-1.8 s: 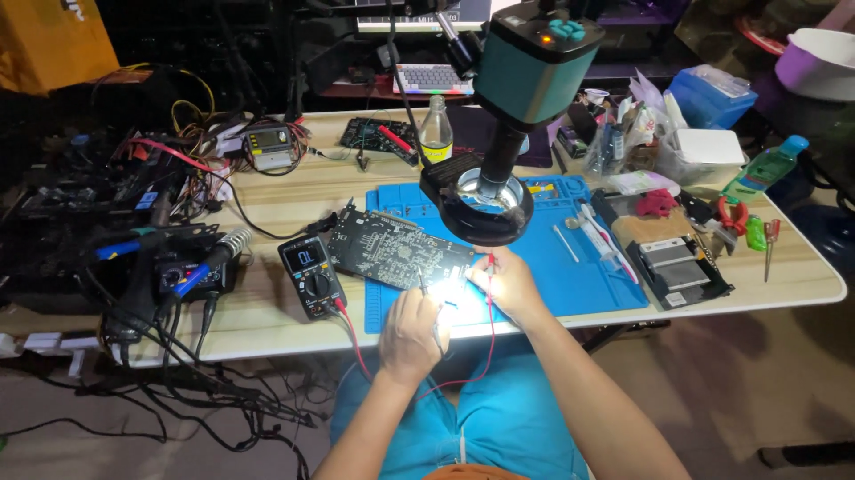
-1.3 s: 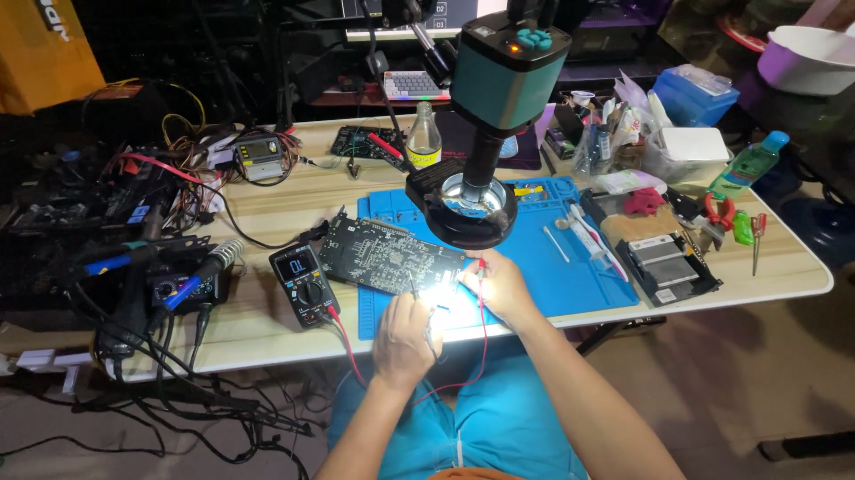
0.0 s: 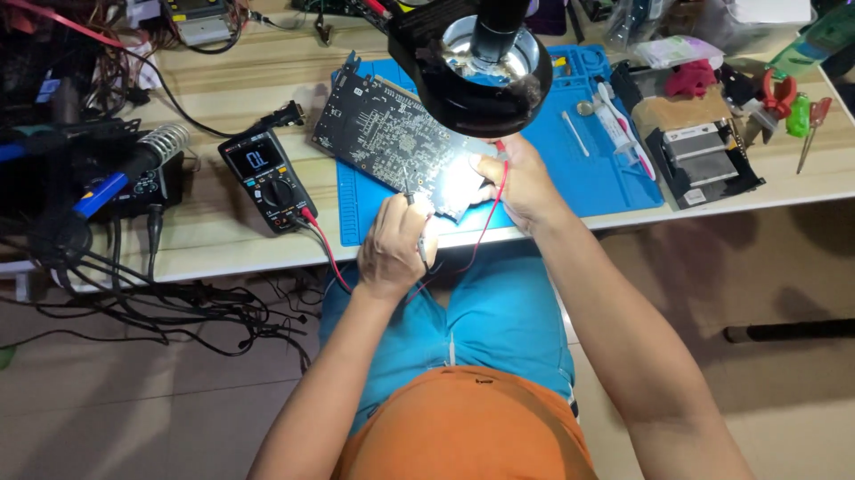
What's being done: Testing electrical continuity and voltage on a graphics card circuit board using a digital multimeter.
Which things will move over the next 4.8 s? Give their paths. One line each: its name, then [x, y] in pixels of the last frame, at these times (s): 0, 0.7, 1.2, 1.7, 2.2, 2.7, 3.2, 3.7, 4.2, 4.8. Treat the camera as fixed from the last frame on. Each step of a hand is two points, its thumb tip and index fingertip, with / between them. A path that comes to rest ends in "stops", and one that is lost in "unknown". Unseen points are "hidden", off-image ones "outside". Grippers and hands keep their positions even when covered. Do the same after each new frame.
black graphics card: [398, 143] [450, 173] [460, 187] [457, 197] [403, 231] [384, 241] [375, 244] [379, 241] [392, 232] [388, 241]
red multimeter probe: [502, 155] [560, 197] [569, 241] [591, 257] [553, 263] [531, 262] [524, 256] [529, 248] [533, 231] [506, 209]
black multimeter probe: [414, 213] [368, 226] [374, 183] [347, 220] [286, 289] [268, 313] [262, 322] [271, 328] [282, 322] [286, 320]
left hand: [432, 216]/[419, 223] [415, 225]/[398, 220] [394, 177]/[382, 158] [359, 199]/[365, 209] [311, 261]/[305, 276] [300, 292]/[288, 304] [294, 303]/[282, 313] [307, 312]/[291, 315] [328, 308]/[307, 311] [327, 303]/[308, 301]
right hand: [471, 153]/[476, 137] [532, 197]/[536, 201] [541, 226]/[537, 229] [552, 235]/[545, 240] [513, 243]/[506, 253] [497, 258]/[491, 254] [491, 251]/[484, 250] [492, 242]/[486, 242] [497, 229]/[494, 230] [493, 225]/[487, 230]

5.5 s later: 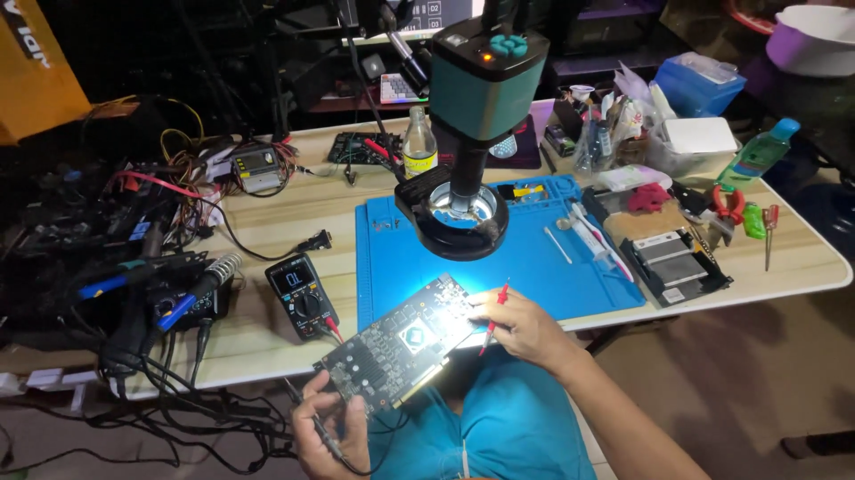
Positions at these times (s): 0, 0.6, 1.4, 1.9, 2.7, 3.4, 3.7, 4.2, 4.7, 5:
black graphics card: [401, 347] [396, 344] [400, 338] [404, 326] [399, 345] [398, 358] [398, 357] [405, 346] [409, 352] [408, 357]
red multimeter probe: [497, 309] [500, 298] [504, 290] [506, 294] [505, 297] [505, 300] [503, 303] [504, 298] [507, 301] [497, 299]
black multimeter probe: [314, 417] [309, 422] [320, 415] [324, 406] [310, 431] [310, 450] [310, 450] [328, 441] [332, 448] [331, 453]
left hand: [358, 400]/[337, 402] [355, 402]/[331, 403] [370, 397]/[341, 396] [367, 387]/[340, 388] [359, 410]/[326, 408] [355, 422]/[328, 420] [355, 421]/[328, 421] [363, 414]/[344, 418] [366, 416]/[343, 420] [364, 421]/[346, 428]
right hand: [491, 325]/[473, 319] [498, 312]/[476, 308] [501, 315]/[478, 306] [491, 303]/[481, 293] [484, 311]/[478, 308] [485, 317]/[479, 316] [481, 319]/[477, 316] [488, 307]/[480, 305] [486, 309]/[483, 303] [483, 314]/[471, 296]

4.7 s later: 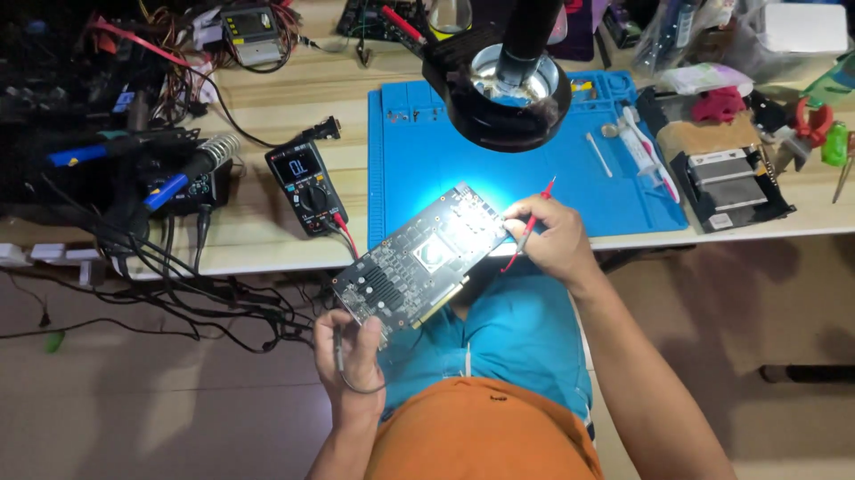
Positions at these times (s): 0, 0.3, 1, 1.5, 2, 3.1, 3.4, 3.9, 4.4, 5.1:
black graphics card: [421, 263] [420, 268] [426, 271] [428, 275] [423, 268] [417, 282] [412, 283] [408, 281] [406, 277] [402, 273]
red multimeter probe: [533, 217] [521, 215] [520, 221] [519, 220] [514, 222] [506, 222] [502, 228] stops
black multimeter probe: [338, 349] [337, 354] [341, 347] [339, 349] [338, 351] [333, 370] [328, 373] [326, 372] [328, 369] [322, 361]
left hand: [373, 322]/[349, 324] [371, 327]/[352, 332] [376, 320]/[356, 324] [373, 323]/[356, 328] [370, 325]/[349, 329] [365, 336]/[352, 345] [360, 337]/[348, 347] [356, 338]/[344, 345] [354, 334]/[340, 339] [363, 342]/[362, 331]
right hand: [508, 225]/[506, 218] [504, 229]/[493, 210] [497, 228]/[496, 220] [495, 228]/[492, 218] [492, 244]/[488, 213] [475, 258]/[510, 243] [468, 262]/[483, 229] [468, 264]/[492, 241] [465, 266]/[493, 243] [466, 272]/[487, 241]

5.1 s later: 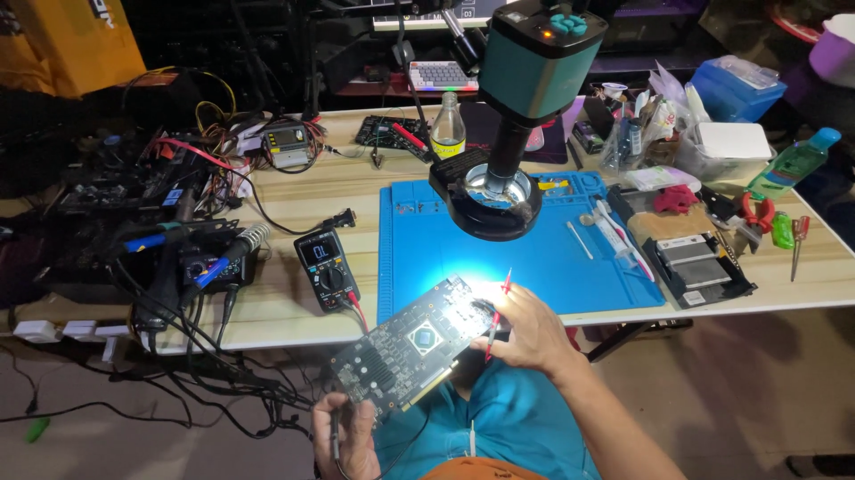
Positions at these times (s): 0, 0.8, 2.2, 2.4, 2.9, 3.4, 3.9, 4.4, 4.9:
black multimeter probe: [334, 435] [335, 434] [339, 438] [338, 437] [339, 435] [342, 437] [348, 441] [353, 445] [356, 448]
left hand: [373, 416]/[373, 403] [367, 407]/[354, 404] [369, 400]/[356, 410] [370, 400]/[355, 408] [371, 402]/[354, 407] [374, 405]/[358, 405] [379, 407]/[364, 410] [385, 410]/[372, 415] [390, 414]/[374, 420]
right hand: [470, 346]/[488, 317] [468, 344]/[482, 303] [468, 340]/[480, 300] [468, 339]/[482, 303] [469, 340]/[482, 306] [470, 337]/[489, 302] [473, 334]/[489, 295] [481, 327]/[490, 295] [483, 325]/[491, 295]

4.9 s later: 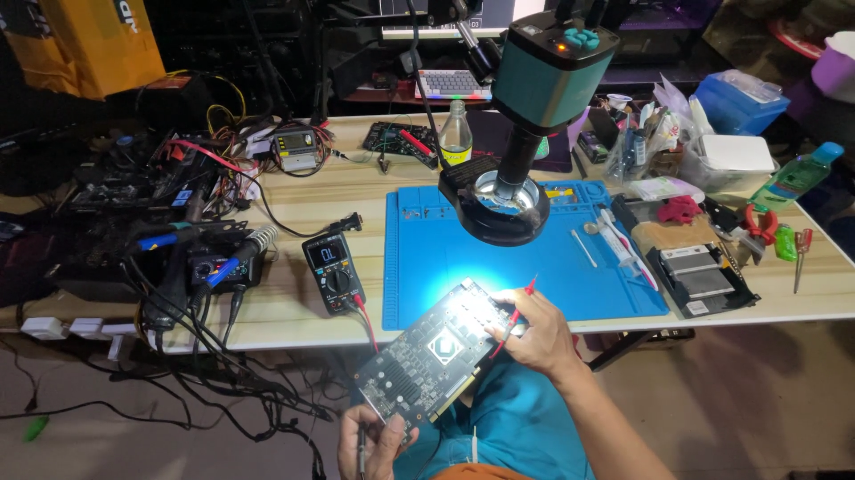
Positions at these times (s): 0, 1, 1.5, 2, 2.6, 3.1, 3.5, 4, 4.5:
right hand: [489, 329]/[498, 300] [490, 329]/[499, 303] [489, 328]/[500, 303] [497, 324]/[499, 302] [517, 307]/[517, 327] [500, 319]/[493, 315] [496, 320]/[507, 330] [496, 319]/[490, 316] [501, 314]/[495, 308]

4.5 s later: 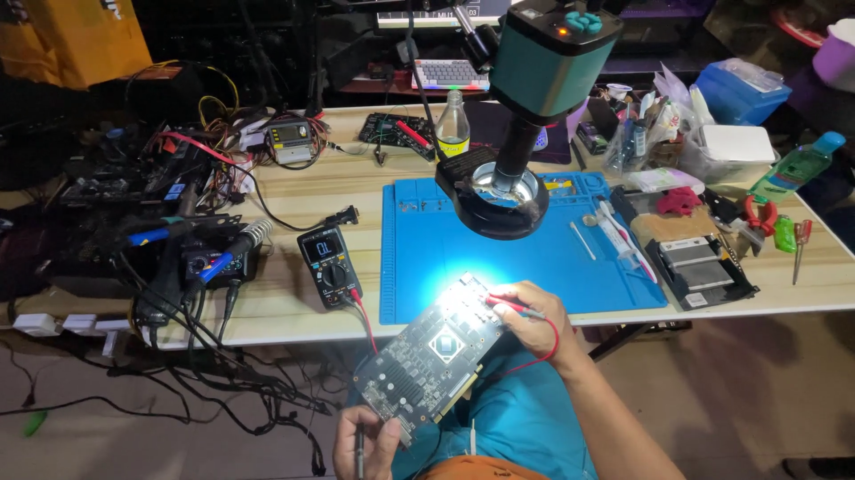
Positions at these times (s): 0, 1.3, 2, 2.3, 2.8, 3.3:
black graphics card: [433, 353] [426, 353] [426, 353] [426, 351] [440, 334] [480, 343]
red multimeter probe: [512, 305] [514, 307] [513, 305] [513, 300] [526, 292] [549, 285]
black multimeter probe: [359, 451] [350, 446] [350, 446] [352, 447] [394, 452] hidden
left hand: [393, 419]/[377, 426] [381, 414]/[368, 423] [379, 413]/[371, 419] [382, 413]/[370, 425] [428, 424]/[412, 430] [464, 435]/[462, 443]
right hand: [500, 307]/[493, 302] [499, 306]/[493, 301] [499, 306]/[492, 297] [499, 303]/[489, 295] [513, 287]/[495, 281] [524, 275]/[518, 286]

